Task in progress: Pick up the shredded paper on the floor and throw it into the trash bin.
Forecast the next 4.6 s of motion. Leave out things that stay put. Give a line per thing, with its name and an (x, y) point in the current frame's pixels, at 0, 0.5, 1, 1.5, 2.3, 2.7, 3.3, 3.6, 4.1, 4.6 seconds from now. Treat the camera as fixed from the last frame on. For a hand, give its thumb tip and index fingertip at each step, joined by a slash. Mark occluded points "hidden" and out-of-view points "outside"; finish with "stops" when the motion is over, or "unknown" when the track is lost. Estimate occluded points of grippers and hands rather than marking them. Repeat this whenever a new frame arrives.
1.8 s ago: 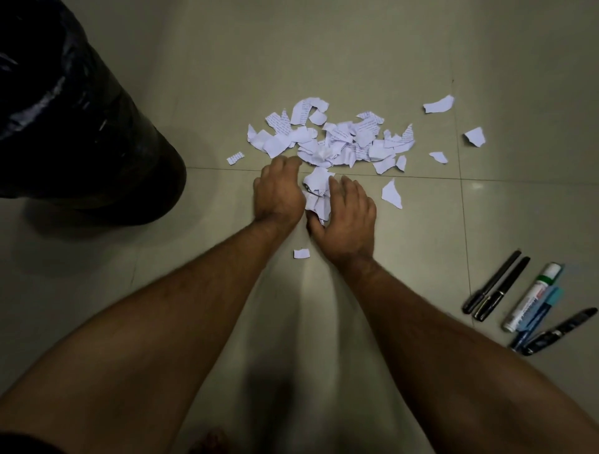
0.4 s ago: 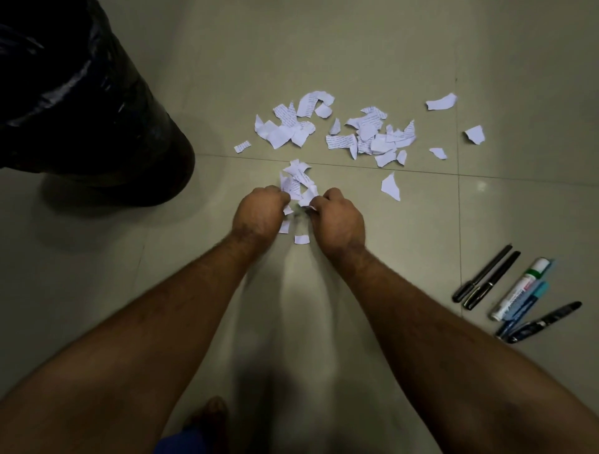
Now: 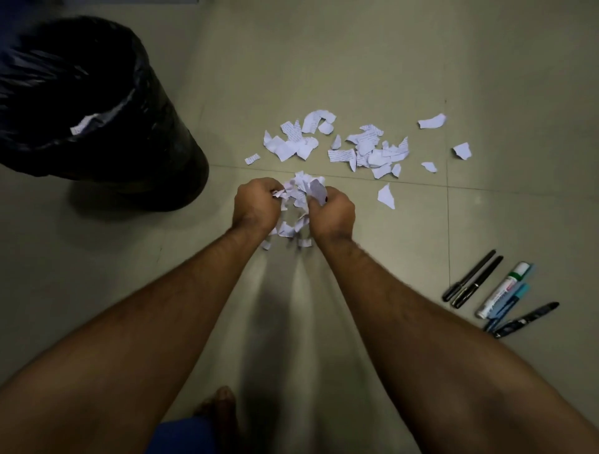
shredded white paper: (299, 192) (147, 49) (30, 72) (316, 115) (331, 137) (320, 170) (316, 201) (313, 206) (189, 41) (4, 57)
left hand: (277, 196)/(283, 194) (124, 54)/(129, 55) (28, 71)/(7, 53) (81, 34)/(87, 25) (322, 159)/(301, 122) (318, 198)/(309, 166) (296, 214)/(298, 204) (291, 189)/(301, 188) (193, 52)/(187, 68) (15, 40)/(15, 54)
right hand: (313, 190)/(313, 204) (161, 46)/(170, 72) (47, 69)/(69, 62) (119, 11)/(120, 12) (334, 158)/(360, 133) (336, 192)/(337, 184) (331, 205)/(328, 197) (339, 194)/(337, 188) (230, 56)/(225, 49) (42, 57)/(55, 51)

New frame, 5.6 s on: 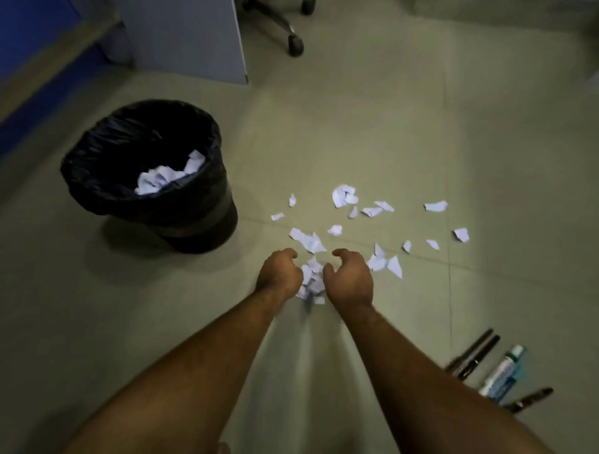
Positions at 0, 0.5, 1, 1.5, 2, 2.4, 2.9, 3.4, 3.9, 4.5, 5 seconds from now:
shredded white paper: (314, 276) (332, 261) (333, 279) (327, 286) (326, 238) (253, 145) (186, 170) (352, 201) stops
left hand: (294, 269)/(294, 256) (320, 267)/(320, 244) (321, 307)/(332, 260) (331, 290)/(323, 279) (311, 240)/(318, 238) (211, 128)/(220, 125) (117, 137)/(120, 127) (181, 113)/(189, 109) (354, 224)/(352, 215) (451, 243)/(453, 232) (424, 236)/(423, 222)
right hand: (328, 267)/(334, 255) (339, 284)/(362, 260) (331, 298)/(341, 264) (346, 296)/(343, 296) (338, 245)/(340, 259) (241, 129)/(244, 143) (156, 141)/(165, 131) (207, 130)/(203, 120) (370, 232)/(375, 224) (430, 262)/(458, 260) (430, 262)/(457, 260)

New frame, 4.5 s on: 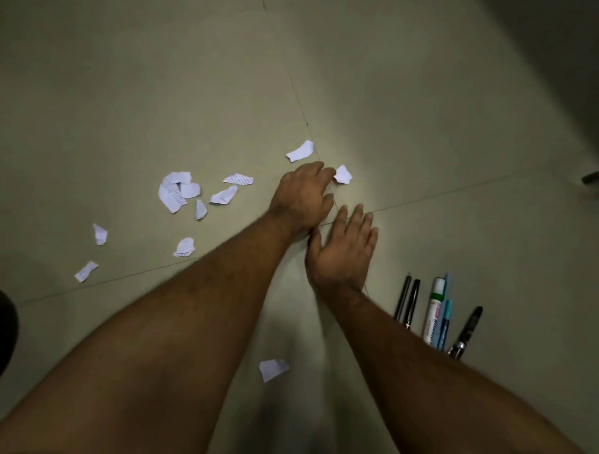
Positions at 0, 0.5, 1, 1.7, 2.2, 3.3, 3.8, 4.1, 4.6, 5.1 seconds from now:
shredded white paper: (192, 192) (192, 192) (192, 192) (192, 192) (224, 213) (225, 249) (218, 251) (238, 257) (222, 264) (224, 299)
left hand: (330, 196)/(330, 178) (298, 202)/(290, 182) (279, 230)/(266, 212) (279, 250)/(284, 232) (253, 225)/(246, 206) (172, 243)/(156, 226) (172, 243)/(156, 228) (224, 271)/(217, 247) (184, 271)/(159, 250) (221, 372)/(187, 328)
right hand: (319, 229)/(348, 210) (319, 229)/(347, 210) (316, 231)/(336, 209) (303, 233)/(316, 211) (300, 234)/(315, 213) (277, 246)/(286, 221) (267, 252)/(284, 224) (262, 258)/(265, 233) (242, 304)/(251, 253) (264, 376)/(272, 308)

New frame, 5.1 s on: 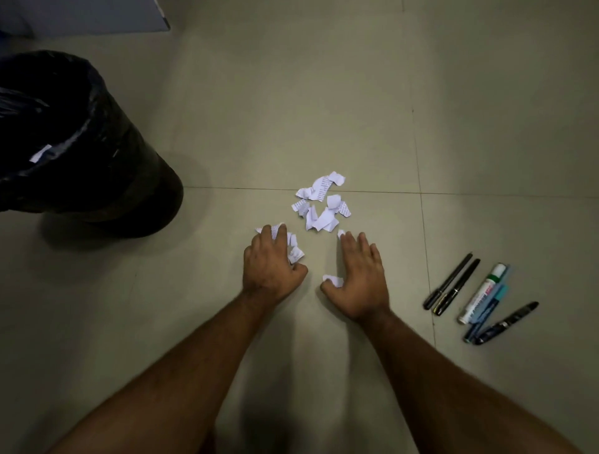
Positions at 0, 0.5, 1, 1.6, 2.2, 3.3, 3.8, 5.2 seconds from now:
shredded white paper: (314, 220) (320, 218) (320, 233) (311, 234) outside (290, 202) (309, 183) (319, 230)
left hand: (298, 268)/(283, 231) (305, 244)/(297, 216) (306, 243)/(310, 239) (293, 233)/(296, 229) (9, 69)/(3, 73) (235, 138)/(239, 127) (257, 144)/(230, 126) (317, 260)/(288, 214)
right hand: (328, 280)/(346, 237) (333, 248)/(349, 212) (329, 243)/(323, 241) (318, 228)/(319, 233) (10, 47)/(28, 61) (268, 142)/(274, 134) (291, 182)/(306, 170) (337, 278)/(351, 227)

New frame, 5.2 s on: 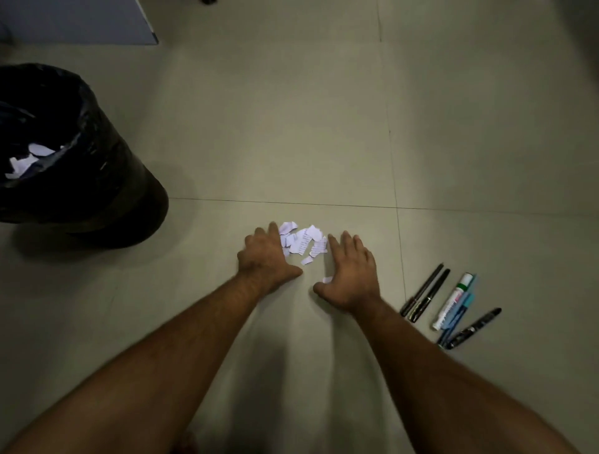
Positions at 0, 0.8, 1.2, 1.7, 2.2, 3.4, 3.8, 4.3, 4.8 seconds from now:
shredded white paper: (302, 242) (307, 247) (302, 257) (289, 236) (62, 84) (282, 268) (285, 263) (278, 263) (275, 265)
left hand: (300, 271)/(273, 226) (294, 271)/(297, 225) (294, 260)/(294, 253) (273, 236)/(278, 236) (59, 85)/(65, 95) (273, 282)/(266, 257) (281, 272)/(277, 256) (270, 264)/(275, 268) (270, 265)/(273, 267)
right hand: (320, 289)/(333, 239) (310, 256)/(313, 232) (302, 258)/(302, 255) (291, 228)/(296, 248) (51, 65)/(80, 108) (295, 274)/(300, 257) (288, 270)/(287, 256) (295, 262)/(295, 265) (289, 264)/(291, 266)

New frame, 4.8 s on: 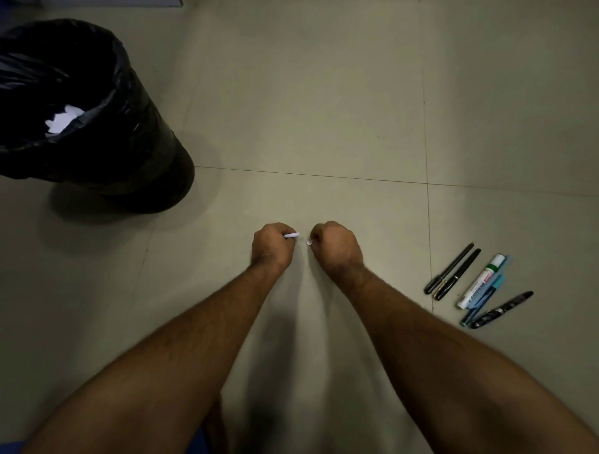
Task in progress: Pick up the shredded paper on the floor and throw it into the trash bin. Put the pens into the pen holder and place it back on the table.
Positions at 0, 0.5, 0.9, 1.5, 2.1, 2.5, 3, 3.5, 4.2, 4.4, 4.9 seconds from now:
shredded white paper: (298, 237) (202, 126) (63, 93) (21, 129) (21, 129) (21, 129) (21, 129) (21, 129) (21, 129) (21, 129) hidden
trash bin with black liner: (91, 116) (91, 116) (91, 116) (18, 121) outside stops
left hand: (294, 236)/(297, 238) (184, 124)/(194, 133) (14, 92)/(16, 83) outside outside unknown
right hand: (313, 236)/(314, 238) (197, 112)/(198, 115) (33, 74)/(30, 68) (33, 110)/(36, 94) outside unknown

